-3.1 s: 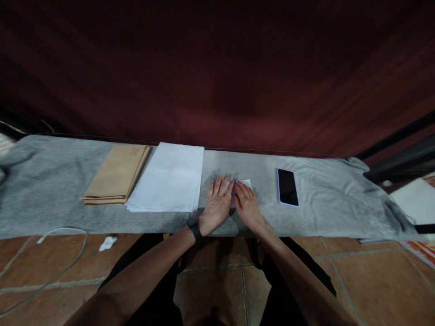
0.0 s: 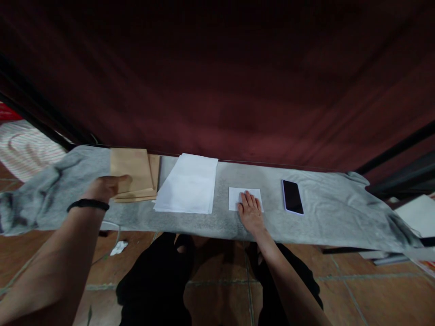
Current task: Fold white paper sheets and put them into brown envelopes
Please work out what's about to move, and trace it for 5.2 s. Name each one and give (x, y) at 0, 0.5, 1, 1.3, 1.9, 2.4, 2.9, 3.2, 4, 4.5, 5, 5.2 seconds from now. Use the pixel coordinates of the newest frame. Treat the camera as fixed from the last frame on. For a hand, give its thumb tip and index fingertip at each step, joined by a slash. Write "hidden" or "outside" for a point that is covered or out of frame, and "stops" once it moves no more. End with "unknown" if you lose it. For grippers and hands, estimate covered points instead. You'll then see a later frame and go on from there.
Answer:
stack of brown envelopes: (136, 177) (147, 177) (158, 178) stops
right hand: (240, 205)/(243, 194) (240, 205)/(242, 195) (240, 206)/(242, 195) (242, 207)/(242, 196) (255, 207)/(258, 196) (250, 204)/(250, 194) (245, 201)/(246, 192) (256, 201)/(260, 193) (244, 205)/(244, 195) (253, 206)/(258, 196) (255, 207)/(260, 196) (253, 205)/(256, 194)

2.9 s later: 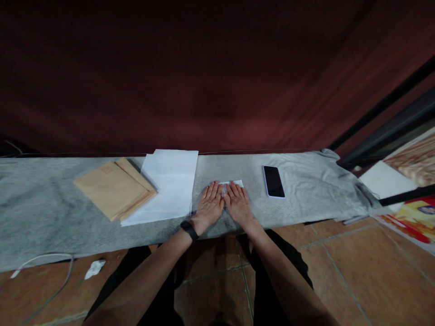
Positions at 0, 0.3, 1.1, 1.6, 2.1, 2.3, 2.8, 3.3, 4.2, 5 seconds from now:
left hand: (222, 200)/(223, 186) (226, 207)/(218, 188) (227, 212)/(229, 197) (222, 210)/(218, 193) (221, 209)/(216, 194) (220, 209)/(216, 195) (220, 202)/(220, 188) (215, 203)/(211, 190) (219, 209)/(214, 194) (227, 207)/(228, 193)
right hand: (226, 196)/(227, 186) (238, 194)/(241, 184) (225, 201)/(225, 190) (236, 200)/(239, 188) (237, 200)/(241, 188) (235, 199)/(237, 187) (226, 200)/(225, 189) (238, 201)/(241, 189) (231, 207)/(236, 192) (227, 197)/(227, 187)

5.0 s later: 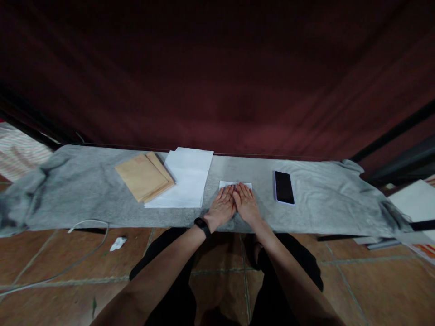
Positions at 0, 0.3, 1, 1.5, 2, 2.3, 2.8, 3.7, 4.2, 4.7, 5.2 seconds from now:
left hand: (235, 204)/(237, 192) (231, 198)/(232, 187) (227, 197)/(225, 184) (232, 200)/(224, 185) (232, 201)/(225, 185) (232, 201)/(225, 185) (224, 198)/(222, 186) (220, 198)/(221, 187) (228, 203)/(233, 192) (237, 213)/(236, 197) (226, 204)/(231, 197)
right hand: (235, 195)/(236, 187) (234, 195)/(235, 186) (243, 195)/(248, 185) (249, 197)/(254, 187) (236, 202)/(238, 190) (242, 201)/(244, 189) (249, 201)/(251, 190) (253, 203)/(253, 190) (249, 200)/(250, 189) (243, 202)/(243, 192) (246, 203)/(249, 191)

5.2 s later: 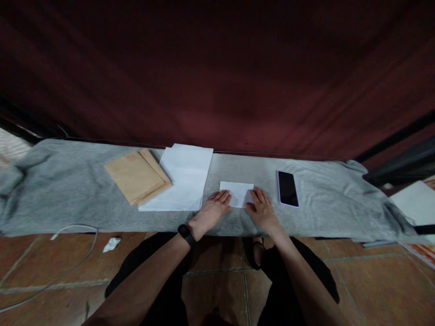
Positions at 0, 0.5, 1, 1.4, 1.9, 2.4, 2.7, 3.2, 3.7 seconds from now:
left hand: (228, 207)/(232, 198) (225, 200)/(230, 200) (222, 189)/(221, 179) (219, 195)/(222, 182) (234, 207)/(233, 193) (228, 205)/(222, 189) stops
right hand: (248, 205)/(251, 192) (252, 202)/(246, 193) (253, 191)/(250, 193) (252, 193)/(253, 186) (244, 196)/(243, 187) (239, 203)/(242, 190) (246, 203)/(251, 190) (236, 209)/(236, 195) (243, 207)/(246, 193)

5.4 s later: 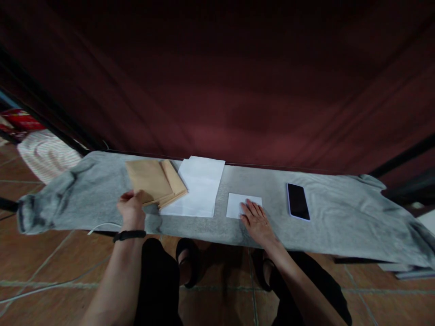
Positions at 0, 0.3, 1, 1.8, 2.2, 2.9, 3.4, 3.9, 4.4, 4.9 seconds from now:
folded white paper: (243, 206) (243, 206) (243, 206) (243, 206) (243, 206) (243, 206) (243, 206) (244, 208) (257, 195) (256, 192)
brown envelope: (149, 180) (170, 183) (225, 190) (226, 206) (229, 205) (229, 208) (230, 211) (207, 198) (208, 203) (211, 203)
right hand: (243, 217)/(242, 205) (240, 209)/(241, 197) (243, 203)/(242, 200) (247, 208)/(242, 204) (251, 203)/(249, 202) (257, 212)/(253, 214) (254, 215)/(248, 210) (254, 209)/(262, 206) (270, 195)/(275, 199) (271, 192)/(276, 195)

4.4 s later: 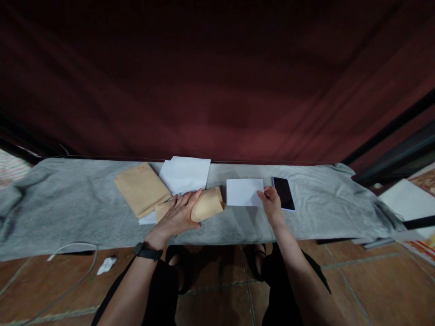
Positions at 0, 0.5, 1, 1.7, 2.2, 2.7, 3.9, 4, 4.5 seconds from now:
brown envelope: (194, 206) (197, 206) (195, 203) (199, 203) (214, 203) (219, 203) (230, 190) (230, 192) (226, 192)
left hand: (197, 222)/(201, 191) (199, 222)/(202, 189) (198, 215)/(203, 187) (202, 217)/(207, 188) (215, 217)/(223, 190) (221, 218)/(229, 191) (230, 210)/(226, 205) (227, 212)/(224, 206) (238, 202)/(239, 192)
right hand: (257, 191)/(262, 194) (258, 188)/(263, 191) (252, 193)/(251, 196) (256, 192)/(254, 196) (240, 199)/(238, 200) unknown

